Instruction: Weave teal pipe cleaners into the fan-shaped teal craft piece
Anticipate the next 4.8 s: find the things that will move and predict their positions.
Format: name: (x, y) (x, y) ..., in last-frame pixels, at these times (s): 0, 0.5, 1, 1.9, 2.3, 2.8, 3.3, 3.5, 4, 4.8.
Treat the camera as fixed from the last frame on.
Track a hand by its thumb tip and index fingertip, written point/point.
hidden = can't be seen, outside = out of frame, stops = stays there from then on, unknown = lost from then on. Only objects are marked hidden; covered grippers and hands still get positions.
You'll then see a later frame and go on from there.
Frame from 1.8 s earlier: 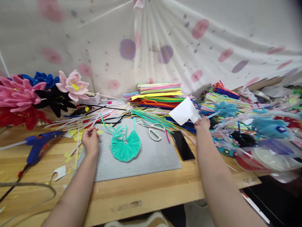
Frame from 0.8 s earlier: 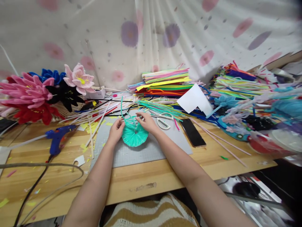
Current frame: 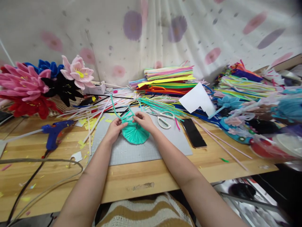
right hand: (132, 118)/(133, 119) (140, 113)/(138, 114) (134, 119)/(134, 114) (133, 122)/(131, 122) (129, 125)/(129, 120) (129, 122)/(129, 122) (133, 120)/(132, 121) stops

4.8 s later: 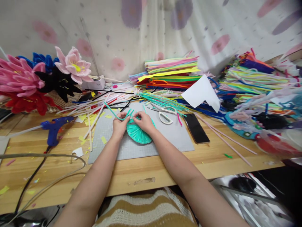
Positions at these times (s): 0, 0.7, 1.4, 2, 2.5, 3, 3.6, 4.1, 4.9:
left hand: (131, 116)/(128, 114) (132, 117)/(128, 115) (131, 115)/(128, 115) (129, 114)/(127, 115) (131, 116)/(129, 115) (135, 118)/(131, 115) (137, 119)/(135, 118) (139, 122)/(135, 122) (135, 120)/(131, 114)
right hand: (134, 118)/(134, 118) (134, 117)/(134, 118) (133, 118)/(133, 119) (134, 117)/(134, 118) (133, 117)/(134, 118) (133, 117)/(133, 115) (135, 100)/(137, 103) (135, 102)/(137, 104) (136, 121)/(138, 119)

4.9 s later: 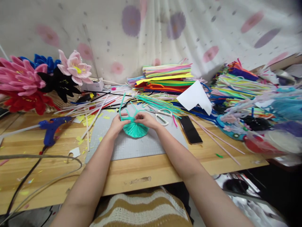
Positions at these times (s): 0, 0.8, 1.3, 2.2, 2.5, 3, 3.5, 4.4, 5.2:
teal fan-shaped woven craft piece: (135, 127) (133, 127) (131, 126) (132, 128) (132, 129) (131, 126) (130, 128) stops
left hand: (132, 121)/(129, 115) (132, 118)/(129, 117) (125, 114)/(126, 114) (129, 120)/(126, 118) (130, 120)/(125, 118) (123, 112)/(123, 115) (125, 114)/(124, 115) (129, 123)/(121, 116) (129, 121)/(120, 114)
right hand: (134, 122)/(135, 121) (134, 116)/(135, 117) (134, 116)/(135, 118) (135, 115)/(136, 117) (133, 116)/(134, 119) (135, 115)/(137, 116) (130, 119)/(131, 120) (132, 119)/(131, 123) (134, 116)/(134, 117)

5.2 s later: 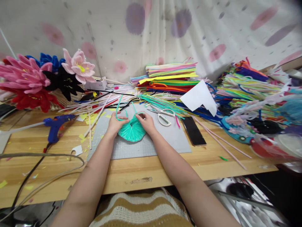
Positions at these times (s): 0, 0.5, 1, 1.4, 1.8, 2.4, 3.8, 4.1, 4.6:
teal fan-shaped woven craft piece: (132, 129) (131, 130) (134, 131) (136, 131) (138, 125) stops
teal pipe cleaner: hidden hidden hidden hidden hidden (161, 101) (172, 71) (146, 87) (140, 108)
left hand: (131, 120)/(122, 113) (129, 122)/(121, 114) (132, 123)/(126, 113) (133, 123)/(127, 113) (129, 113)/(129, 114) (128, 115)/(127, 117) (126, 116)/(125, 116) (127, 116)/(126, 117) (125, 117)/(124, 115)
right hand: (136, 116)/(135, 116) (135, 121)/(135, 112) (138, 120)/(139, 112) (142, 121)/(139, 113) (144, 117)/(141, 108) (151, 102)/(148, 101) (172, 79)/(169, 78) (150, 87)/(150, 89) (138, 117)/(136, 117)

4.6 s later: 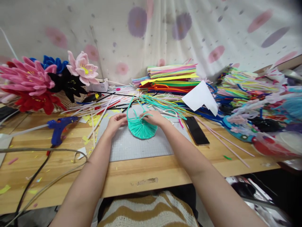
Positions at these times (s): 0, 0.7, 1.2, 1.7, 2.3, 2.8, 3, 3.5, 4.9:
teal fan-shaped woven craft piece: (142, 126) (144, 128) (145, 126) (146, 126) (145, 121) (147, 121) (147, 122) stops
teal pipe cleaner: (143, 108) (142, 110) (145, 108) (144, 108) (146, 98) (146, 99) (146, 99) (146, 99) (145, 96)
left hand: (129, 118)/(127, 116) (131, 118)/(130, 123) (132, 120)/(130, 123) (135, 121)/(130, 127) (131, 117)/(128, 122) (132, 118)/(129, 125) (132, 118)/(130, 125) (131, 120)/(130, 125) (137, 122)/(134, 124)
right hand: (142, 118)/(139, 118) (137, 125)/(132, 120) (135, 120)/(135, 120) (136, 119)/(135, 116) (132, 117)/(132, 115) (132, 122)/(131, 118) (133, 122)/(132, 119) (129, 126)/(131, 123) (136, 118)/(132, 117)

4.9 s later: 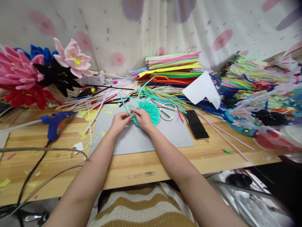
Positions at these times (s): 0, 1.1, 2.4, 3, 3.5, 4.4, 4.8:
teal pipe cleaner: (142, 90) (175, 105) (166, 100) (155, 97) (156, 88) (155, 96) (156, 97)
right hand: (133, 113)/(129, 111) (134, 114)/(131, 112) (135, 114)/(132, 112) (136, 113)/(135, 111) (135, 115)/(136, 114) (136, 116)/(139, 114) (137, 116)/(139, 113)

